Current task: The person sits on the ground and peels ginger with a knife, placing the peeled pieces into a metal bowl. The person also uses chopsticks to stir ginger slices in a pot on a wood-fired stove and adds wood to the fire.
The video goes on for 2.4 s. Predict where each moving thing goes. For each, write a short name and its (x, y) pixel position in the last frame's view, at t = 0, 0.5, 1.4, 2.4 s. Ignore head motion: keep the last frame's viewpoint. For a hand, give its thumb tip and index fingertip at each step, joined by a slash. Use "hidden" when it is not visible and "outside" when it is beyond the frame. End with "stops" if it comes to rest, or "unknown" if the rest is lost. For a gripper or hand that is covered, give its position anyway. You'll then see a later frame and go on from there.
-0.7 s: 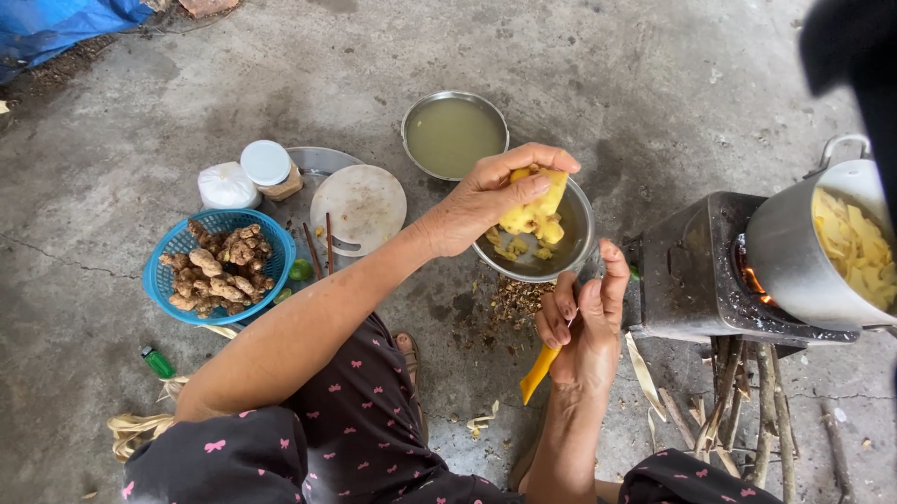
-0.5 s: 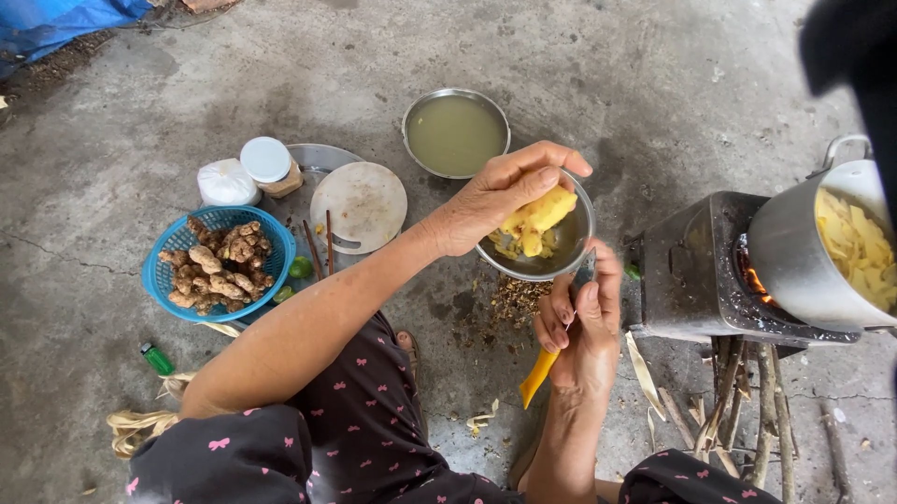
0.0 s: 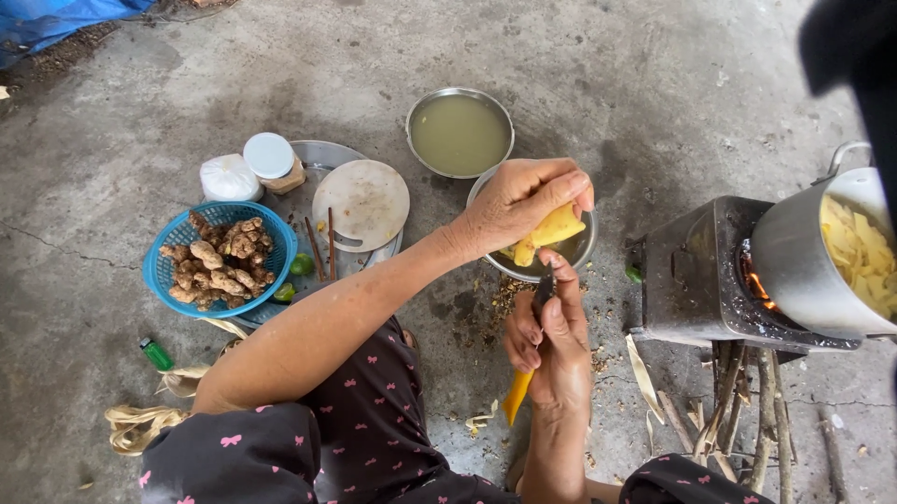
peeled yellow ginger piece: (549, 228) (563, 259) (549, 245) (529, 226)
knife with yellow handle: (531, 342) (520, 354) stops
left hand: (585, 176)/(592, 203) (596, 245)/(593, 236) (588, 203)/(586, 241) (564, 169)/(569, 221)
right hand: (558, 300)/(543, 254) (547, 300)/(540, 271) (558, 299)/(526, 298) (547, 311)/(537, 265)

